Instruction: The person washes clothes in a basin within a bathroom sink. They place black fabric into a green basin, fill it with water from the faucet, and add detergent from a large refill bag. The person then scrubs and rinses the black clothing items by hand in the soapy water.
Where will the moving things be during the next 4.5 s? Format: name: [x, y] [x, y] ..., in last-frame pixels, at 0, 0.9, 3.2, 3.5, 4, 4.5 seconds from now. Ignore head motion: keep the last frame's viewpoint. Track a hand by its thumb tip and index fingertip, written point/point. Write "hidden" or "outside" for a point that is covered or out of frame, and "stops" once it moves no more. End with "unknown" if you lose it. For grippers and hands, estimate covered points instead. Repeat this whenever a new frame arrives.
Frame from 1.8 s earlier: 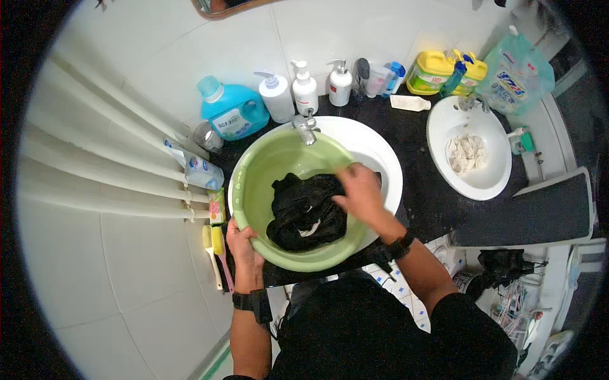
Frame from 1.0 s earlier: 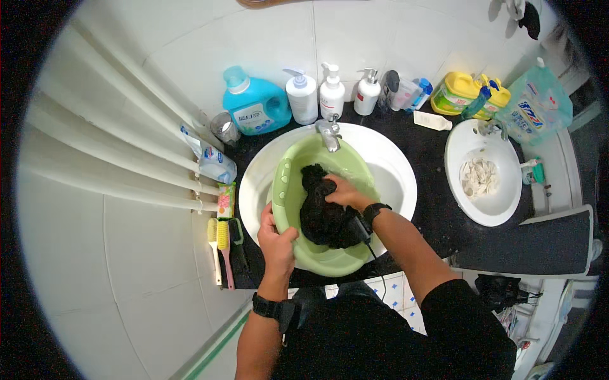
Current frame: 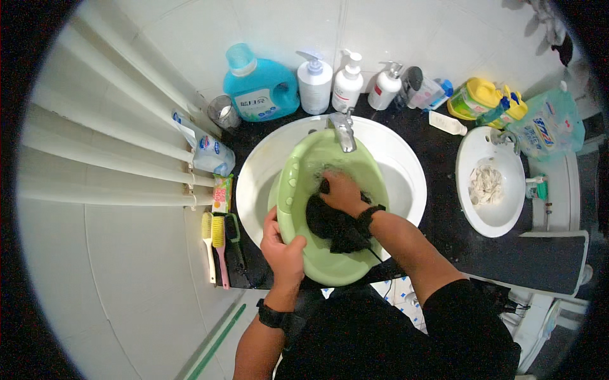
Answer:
green plastic basin: [333, 205] [333, 208] [331, 203] [332, 204] [343, 203] [348, 204]
black garment: [338, 218] [344, 215] [332, 202] stops
left hand: [300, 237]/[293, 229] [305, 199]/[294, 180] [263, 204]/[267, 181] [271, 213]/[271, 204] [278, 165]/[263, 149] [341, 117]/[333, 111]
right hand: [321, 194]/[323, 173] [331, 216]/[324, 183] [400, 200]/[415, 181] [393, 200]/[404, 173] [401, 198]/[411, 176] [406, 219]/[419, 194]

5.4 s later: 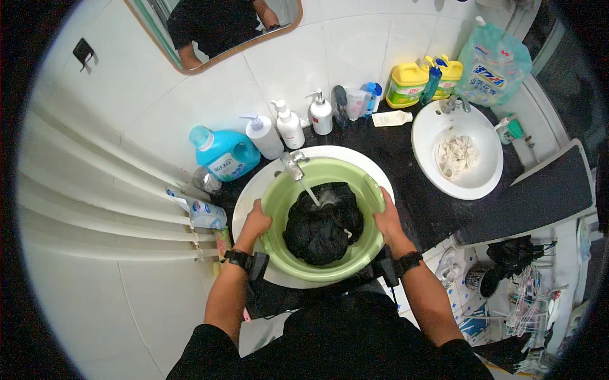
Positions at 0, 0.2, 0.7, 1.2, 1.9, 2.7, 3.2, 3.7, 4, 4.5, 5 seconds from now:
right hand: [376, 211]/[382, 184] [373, 214]/[378, 187] [371, 216]/[378, 193] [366, 210]/[372, 185] [333, 183]/[322, 157] [359, 188]/[359, 169] stops

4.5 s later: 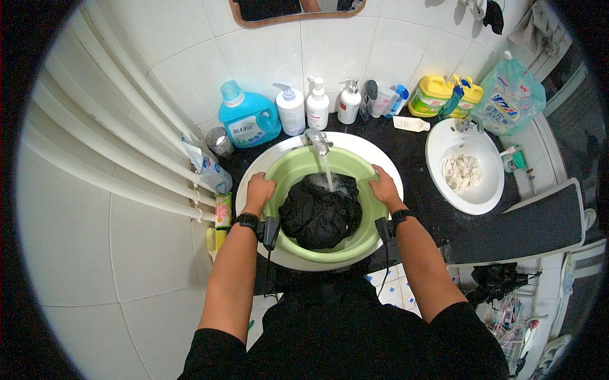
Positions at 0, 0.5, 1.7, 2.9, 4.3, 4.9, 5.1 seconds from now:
right hand: [370, 180]/[373, 163] [371, 179]/[374, 163] [325, 195]/[331, 195] [312, 223]/[306, 197] [331, 148]/[331, 143] [322, 128]/[330, 141] [329, 129]/[334, 143]

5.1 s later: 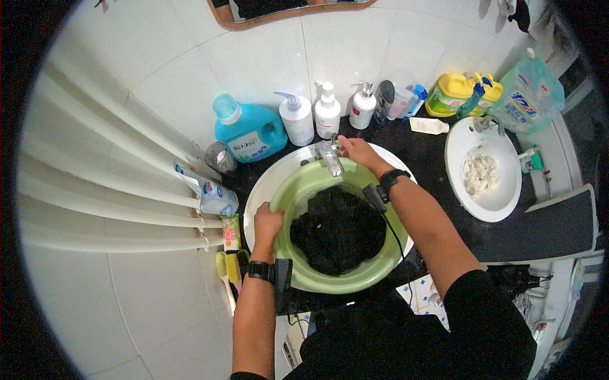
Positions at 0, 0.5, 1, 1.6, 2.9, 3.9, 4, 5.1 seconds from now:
green plastic basin: [338, 225] [353, 213] stops
chrome faucet handle: [327, 152] [337, 139] stops
white cloth: [480, 173] [480, 173] [480, 173] [502, 176] [527, 175] stops
large teal detergent bag: [528, 95] [528, 95] [528, 95] [528, 95] [549, 85] [536, 166] [534, 170] [554, 236]
small white screw cap: [530, 52] [530, 52] [530, 52] [530, 52] hidden [502, 58] [499, 63] [492, 99]
left hand: [281, 207]/[271, 203] [329, 169]/[329, 164] [497, 170]/[501, 199] [517, 185]/[507, 168] [488, 146]/[485, 144] [527, 79]/[512, 55] [529, 79]/[516, 59] [508, 103]/[504, 107]
right hand: [340, 137]/[345, 150] [453, 196]/[451, 190] [503, 217]/[496, 207] [516, 205]/[526, 194] [558, 109]/[553, 107] [529, 194]/[521, 193] [528, 195]/[520, 194] [540, 284]/[536, 278]

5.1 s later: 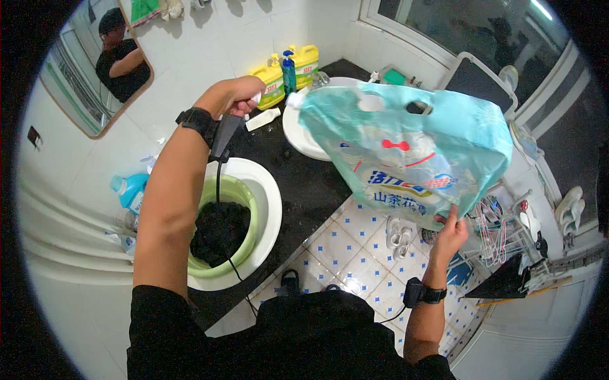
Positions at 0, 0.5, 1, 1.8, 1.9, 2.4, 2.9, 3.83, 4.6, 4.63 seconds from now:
large teal detergent bag: [409, 152] [417, 193] [403, 193] [447, 128] [435, 125] [331, 119] [297, 107] [221, 134] [231, 133] [231, 141]
small white screw cap: [256, 97] [309, 203] [309, 209] stops
left hand: [271, 88]/[258, 96] [310, 201]/[307, 201] [308, 199]/[305, 194] [389, 140]/[382, 138] [370, 129]/[368, 122] [240, 162]/[253, 149] [239, 181]/[249, 165] [241, 204]/[241, 193] [246, 206]/[246, 198] [247, 206]/[247, 198]
right hand: [454, 206]/[447, 204] [448, 248]/[440, 246] [436, 245]/[427, 245] [395, 228]/[378, 221] [402, 215]/[382, 204] [463, 149]/[449, 140] [484, 115]/[469, 109] [361, 30]/[350, 36] [351, 22]/[342, 25] [345, 24]/[338, 27]

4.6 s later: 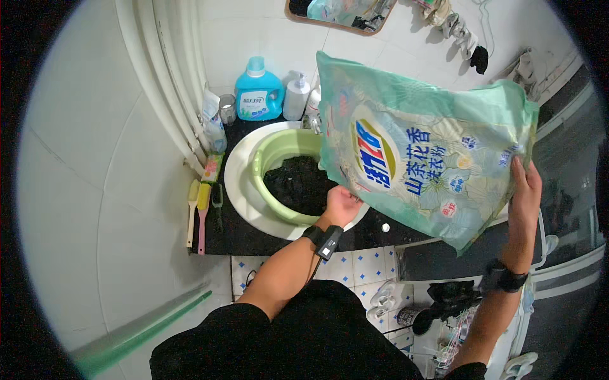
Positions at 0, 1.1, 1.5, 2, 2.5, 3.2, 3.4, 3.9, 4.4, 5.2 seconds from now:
large teal detergent bag: [423, 150] [429, 146] [427, 155] [434, 179] [459, 281] [430, 297] [431, 294] [428, 288] [421, 292] [427, 295]
small white screw cap: [385, 227] [385, 227] [385, 227] [385, 227] [385, 227] [378, 217] [375, 219] [403, 220] [418, 241] [444, 255]
left hand: [347, 186]/[351, 180] [343, 188]/[353, 177] [345, 190]/[356, 179] [379, 174]/[379, 164] [436, 268]/[440, 258] [370, 214]/[371, 208] [362, 218]/[364, 207] [391, 219]/[390, 218] [402, 245]/[404, 239] [423, 260]/[426, 249]
right hand: [522, 156]/[515, 150] [530, 140]/[523, 130] [527, 151]/[520, 140] [481, 248]/[479, 247] [463, 273]/[485, 258] [437, 283]/[439, 284] [435, 279]/[437, 280] [433, 276]/[435, 276] [425, 272]/[426, 273] [427, 271]/[428, 270]

